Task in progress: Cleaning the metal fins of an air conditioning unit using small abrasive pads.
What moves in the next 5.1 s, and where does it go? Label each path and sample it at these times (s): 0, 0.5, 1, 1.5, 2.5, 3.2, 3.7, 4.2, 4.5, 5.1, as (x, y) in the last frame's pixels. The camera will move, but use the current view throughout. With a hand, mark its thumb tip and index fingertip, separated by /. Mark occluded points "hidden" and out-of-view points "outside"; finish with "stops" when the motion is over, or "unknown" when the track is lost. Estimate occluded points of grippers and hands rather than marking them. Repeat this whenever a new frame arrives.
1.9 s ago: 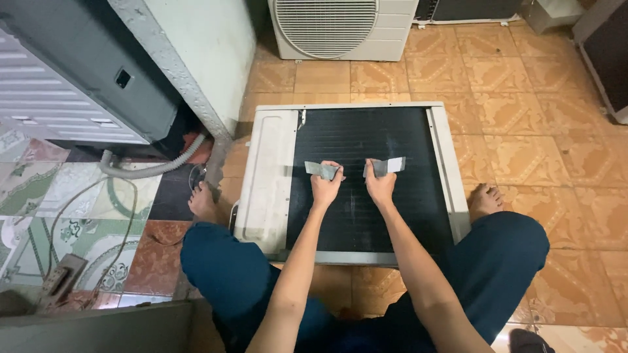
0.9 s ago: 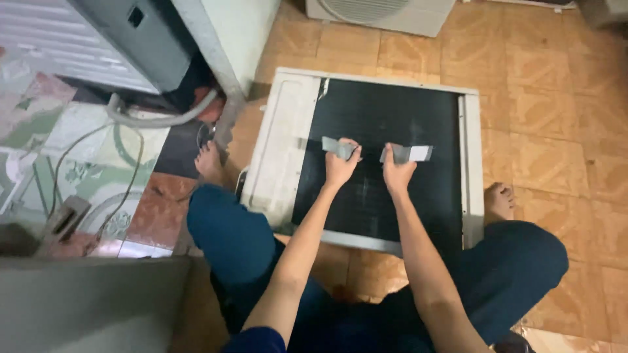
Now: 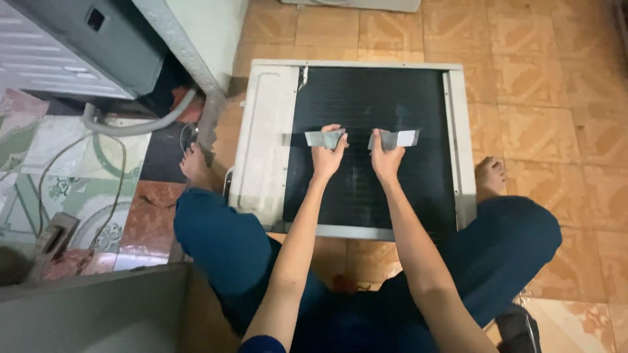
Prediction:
left hand: (347, 136)/(341, 129) (348, 135)/(344, 132) (349, 134)/(345, 137) (349, 135)/(345, 149) (346, 135)/(341, 139) (346, 135)/(343, 136) (345, 132)/(342, 136) (344, 134)/(342, 136) (344, 134)/(342, 136) (335, 130)/(334, 134)
right hand: (377, 132)/(374, 141) (372, 133)/(372, 142) (370, 132)/(369, 150) (368, 133)/(368, 148) (366, 135)/(366, 143) (369, 130)/(367, 129) (380, 130)/(374, 131) (363, 132)/(386, 122) (362, 134)/(382, 124) (367, 142)/(370, 138)

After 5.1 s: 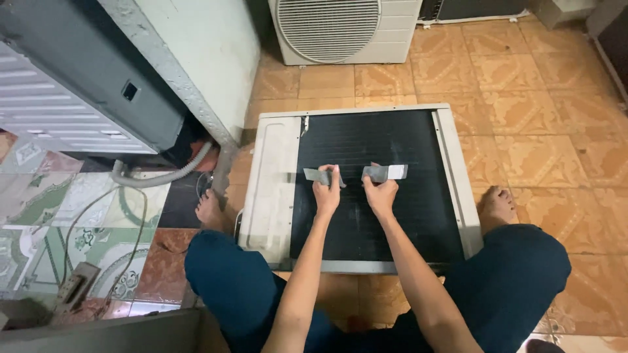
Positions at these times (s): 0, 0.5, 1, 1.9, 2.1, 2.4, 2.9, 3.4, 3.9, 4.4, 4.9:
plain grey metal strip: (321, 176) (322, 174) (323, 170) (326, 174) (328, 173) (334, 177) (335, 180) (337, 182) (337, 184) (339, 182) (342, 186)
grey metal strip with white label: (386, 173) (384, 173) (384, 169) (392, 172) (390, 173) (390, 175) (387, 183) (386, 189) (386, 188) (384, 189) (379, 191)
left hand: (335, 165)/(335, 168) (330, 169)/(334, 164) (336, 169)/(335, 165) (339, 168)/(338, 165) (339, 171)/(337, 168) (346, 179)/(343, 175) (346, 180)/(342, 178) (346, 184)/(343, 181) (346, 183)/(343, 181) (351, 178)/(345, 186) (345, 181)/(343, 198)
right hand: (366, 174)/(369, 170) (362, 175)/(368, 167) (365, 175)/(370, 162) (378, 174)/(375, 167) (375, 177)/(376, 167) (373, 178)/(382, 166) (378, 191)/(379, 175) (377, 196)/(378, 181) (376, 195)/(378, 180) (375, 194)/(376, 180) (373, 197)/(369, 188)

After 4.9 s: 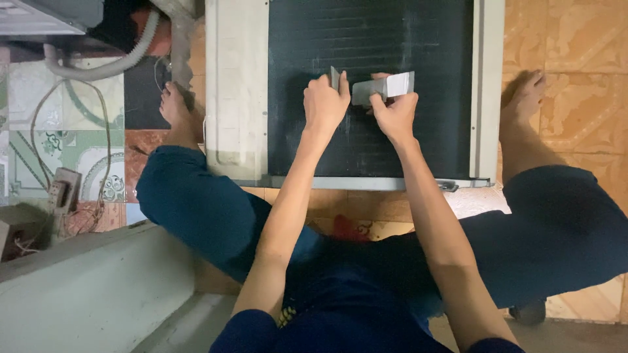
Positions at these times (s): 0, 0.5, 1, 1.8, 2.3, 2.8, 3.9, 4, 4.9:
plain grey metal strip: (335, 79) (336, 79) (339, 77) (341, 67) (347, 64) (344, 66) (304, 92) (303, 96) (319, 110)
grey metal strip with white label: (384, 88) (377, 89) (378, 82) (395, 78) (416, 274) (400, 331) (437, 96) (422, 99) (425, 110)
left hand: (338, 72)/(335, 96) (341, 74)/(337, 93) (343, 72)/(339, 89) (345, 67)/(340, 88) (350, 70)/(341, 81) (348, 77)/(340, 86) (296, 75)/(316, 65) (317, 91)/(316, 70) (348, 118)/(340, 98)
right hand: (374, 96)/(371, 84) (368, 90)/(374, 103) (363, 81)/(373, 107) (386, 73)/(381, 68) (469, 305)/(449, 303) outside/(422, 338) (416, 99)/(422, 74) (393, 110)/(405, 77) (394, 115)/(398, 101)

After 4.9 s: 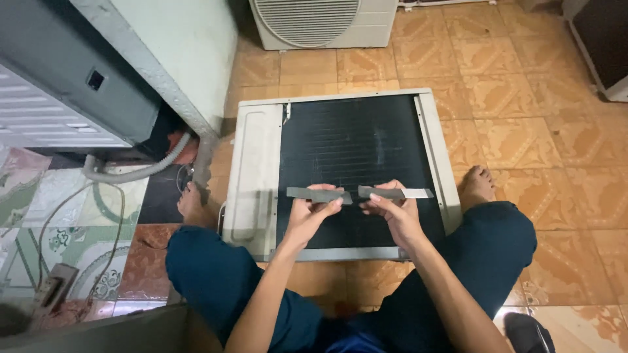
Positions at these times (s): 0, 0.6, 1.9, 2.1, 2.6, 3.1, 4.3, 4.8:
plain grey metal strip: (319, 195) (320, 201) (335, 199) (334, 194) (335, 194) (341, 194) (332, 194) (331, 190)
grey metal strip with white label: (395, 193) (393, 203) (380, 201) (380, 199) (375, 195) (370, 188) stops
left hand: (341, 199)/(334, 188) (341, 206)/(332, 197) (342, 213)/(341, 192) (342, 208)/(340, 187) (345, 208)/(341, 188) (349, 209)/(347, 190) (350, 207)/(344, 187) (353, 202)/(341, 183)
right hand: (374, 197)/(376, 189) (365, 210)/(375, 201) (364, 208)/(368, 201) (364, 206)/(367, 200) (362, 201)/(369, 193) (354, 197)/(360, 190) (356, 194)/(366, 189) (353, 192)/(357, 194)

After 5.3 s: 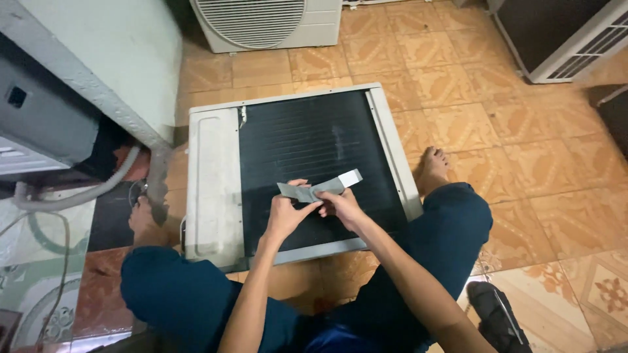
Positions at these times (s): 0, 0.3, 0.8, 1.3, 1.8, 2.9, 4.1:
plain grey metal strip: (296, 192) (297, 191) (295, 193) (293, 195) (289, 192) (280, 187) (275, 194)
left hand: (319, 203)/(305, 182) (316, 203)/(304, 183) (316, 208)/(303, 184) (315, 210)/(303, 188) (303, 194)/(300, 183) (283, 178)/(291, 171) (285, 181)/(289, 176)
right hand: (316, 193)/(320, 195) (317, 195)/(318, 193) (323, 197)/(326, 191) (320, 197)/(322, 193) (320, 190)/(322, 188) (323, 183)/(322, 180) (331, 170)/(321, 177)

